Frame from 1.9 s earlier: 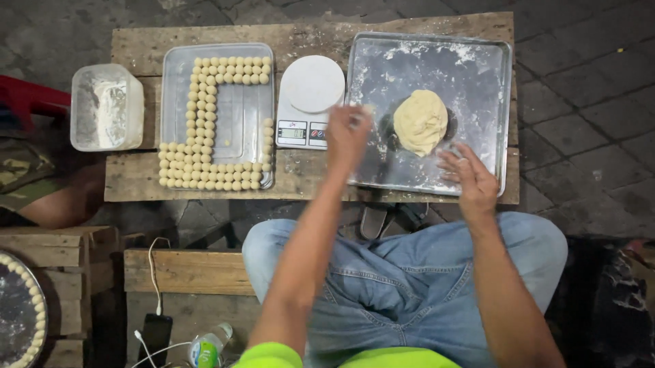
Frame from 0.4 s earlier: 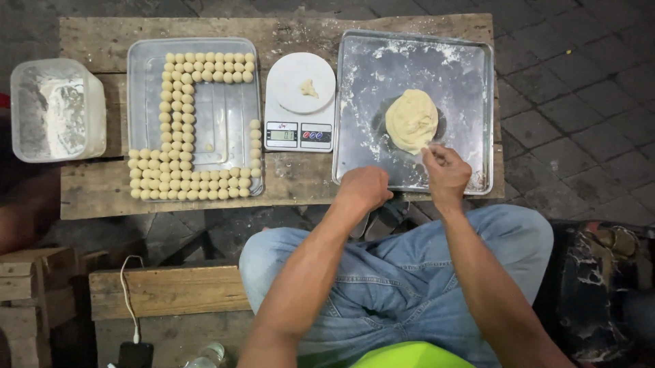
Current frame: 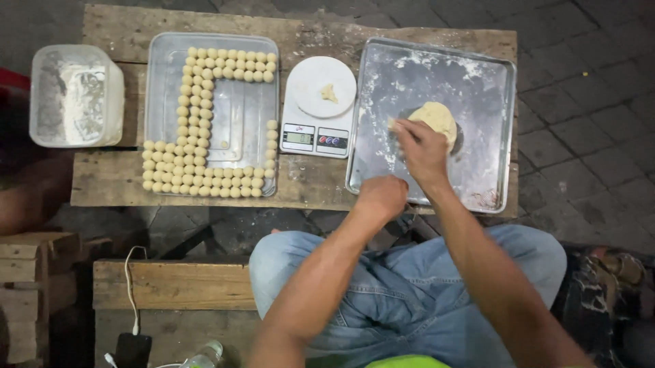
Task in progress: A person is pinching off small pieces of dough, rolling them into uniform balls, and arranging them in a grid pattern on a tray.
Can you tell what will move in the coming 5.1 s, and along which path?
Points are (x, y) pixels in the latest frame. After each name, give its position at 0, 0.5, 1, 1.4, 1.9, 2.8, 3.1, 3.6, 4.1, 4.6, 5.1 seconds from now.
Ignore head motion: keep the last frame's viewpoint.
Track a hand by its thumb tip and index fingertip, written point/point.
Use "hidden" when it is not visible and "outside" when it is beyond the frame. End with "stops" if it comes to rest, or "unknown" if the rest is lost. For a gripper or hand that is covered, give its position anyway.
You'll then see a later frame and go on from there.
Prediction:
small dough piece: (329, 93) (321, 86) (426, 161) (417, 164) (409, 172) (413, 159) (409, 159) (400, 156) (405, 161) (412, 159) (405, 157)
left hand: (400, 192)/(395, 195) (389, 191)/(386, 194) (421, 165)/(428, 160) (420, 172)/(415, 169) (408, 164)/(404, 164) (414, 164)/(409, 167) (406, 158)/(403, 163) (400, 156)/(393, 150) (405, 158)/(399, 153) (417, 158)/(410, 168) (404, 159)/(398, 153)
right hand: (393, 127)/(396, 121) (321, 92)/(325, 85) (422, 167)/(418, 164) (422, 178)/(421, 172) (408, 178)/(410, 169) (415, 166)/(419, 159) (417, 165)/(417, 158) (411, 166)/(414, 155) (410, 165)/(410, 160) (411, 162)/(414, 154) (406, 164)/(410, 155)

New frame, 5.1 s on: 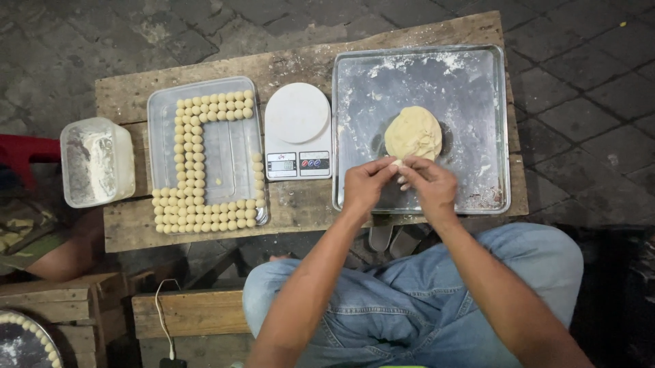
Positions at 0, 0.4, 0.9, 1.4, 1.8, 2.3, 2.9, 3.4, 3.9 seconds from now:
left hand: (396, 166)/(392, 159) (394, 165)/(392, 161) (395, 166)/(395, 165) (390, 164)/(389, 159) (391, 164)/(392, 168) (395, 166)/(394, 168) (393, 165)/(395, 168) (396, 167)/(411, 170) (403, 181)/(409, 182)
right hand: (400, 170)/(405, 160) (406, 170)/(409, 163) (399, 170)/(406, 161) (398, 170)/(402, 161) (401, 173)/(407, 167) (393, 174)/(396, 166) (403, 172)/(407, 161) (382, 191)/(398, 157) (396, 200)/(398, 149)

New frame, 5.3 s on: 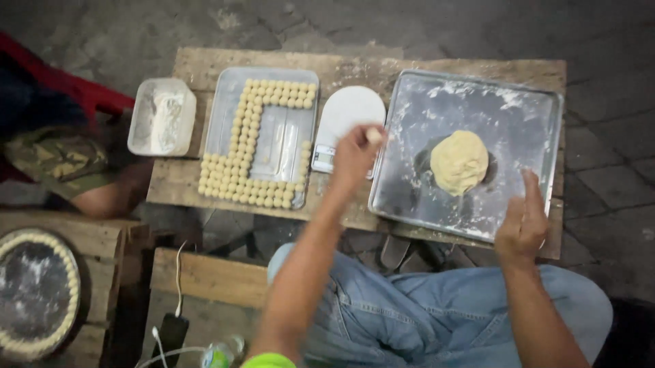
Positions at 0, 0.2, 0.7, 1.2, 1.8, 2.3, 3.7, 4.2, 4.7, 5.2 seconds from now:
small dough piece: (375, 135) (304, 116) (302, 141) stops
small dough piece: hidden hidden hidden hidden hidden hidden (475, 191) (440, 187) (350, 125) (351, 117)
left hand: (381, 144)/(380, 132) (310, 124)/(309, 111) (301, 142)/(297, 136) (300, 136)/(297, 140) (305, 142)/(300, 135) (385, 167)/(371, 146) (435, 226)/(435, 220) (452, 198)/(444, 180) (360, 124)/(356, 117) (365, 137)/(363, 118)
right hand: (515, 203)/(525, 176) (501, 191)/(504, 171) (494, 186)/(491, 170) (493, 186)/(489, 172) (487, 186)/(489, 170) (477, 184)/(487, 173) (471, 192)/(480, 184) (472, 197)/(471, 172) (486, 183)/(489, 173) (451, 189)/(471, 176)

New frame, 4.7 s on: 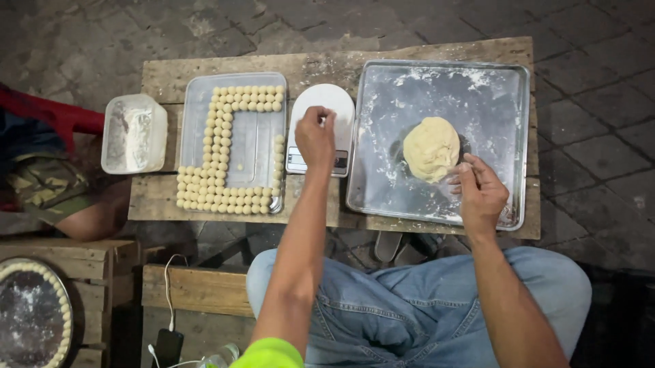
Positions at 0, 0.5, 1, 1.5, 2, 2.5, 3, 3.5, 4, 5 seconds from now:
small dough piece: (323, 119) (324, 111) (324, 111) (324, 111) (324, 111) (322, 104) (333, 111) (411, 173) (422, 167) (429, 164)
left hand: (334, 117)/(328, 110) (339, 129)/(335, 111) (420, 201)/(417, 193) (418, 200)/(415, 192) (424, 183)/(424, 181) (324, 105)/(320, 94) (335, 112)/(329, 107) (414, 179)/(409, 166) (423, 178)/(419, 166) (424, 163)/(421, 174)
right hand: (465, 165)/(467, 155) (431, 175)/(450, 159) (435, 177)/(444, 170) (439, 187)/(443, 180) (454, 176)/(447, 176) (452, 167)/(439, 169) (433, 172)/(430, 173) (416, 178)/(421, 169) (424, 175)/(428, 167) (427, 168)/(435, 158)

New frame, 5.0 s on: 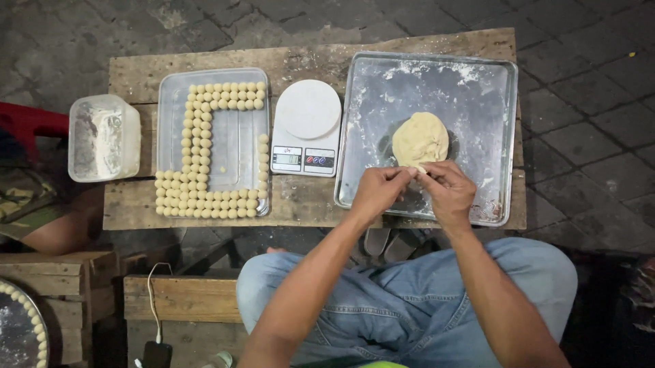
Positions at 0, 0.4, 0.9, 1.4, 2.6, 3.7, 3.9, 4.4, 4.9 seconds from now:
small dough piece: (419, 170) (413, 171) (413, 173) (411, 171) (413, 174) (414, 172) (409, 166) (370, 138) (315, 109)
left hand: (414, 170)/(411, 181) (407, 169)/(408, 168) (407, 167)/(406, 167) (415, 173)/(412, 168) (413, 168)/(409, 170) (418, 173)/(411, 167) (413, 173)/(404, 161) (372, 140)/(368, 134) (306, 113)/(298, 101)

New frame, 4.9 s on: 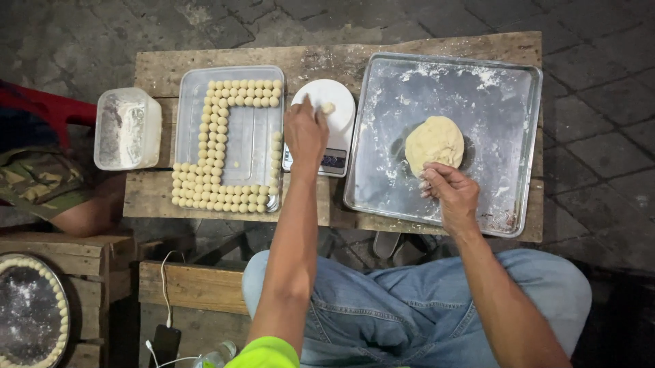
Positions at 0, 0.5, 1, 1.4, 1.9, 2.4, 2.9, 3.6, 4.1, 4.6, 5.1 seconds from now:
small dough piece: (327, 107) (336, 109) (460, 198) hidden hidden hidden hidden hidden (280, 99) (285, 116) (285, 119)
left hand: (318, 111)/(311, 98) (337, 112)/(335, 106) (459, 201)/(463, 176) (455, 191)/(481, 197) (407, 173)/(451, 144) (442, 187)/(466, 182) (412, 241)/(426, 186) (440, 178)/(445, 173) (291, 105)/(284, 96) (286, 118)/(284, 113) (283, 117)/(283, 113)
right hand: (430, 172)/(431, 165) (435, 172)/(434, 166) (460, 204)/(468, 195) (436, 199)/(446, 154) (389, 220)/(397, 163) (425, 191)/(438, 143) (413, 204)/(445, 145) (476, 182)/(506, 144) (495, 215)/(502, 194) (492, 214)/(495, 193) (493, 212)/(493, 194)

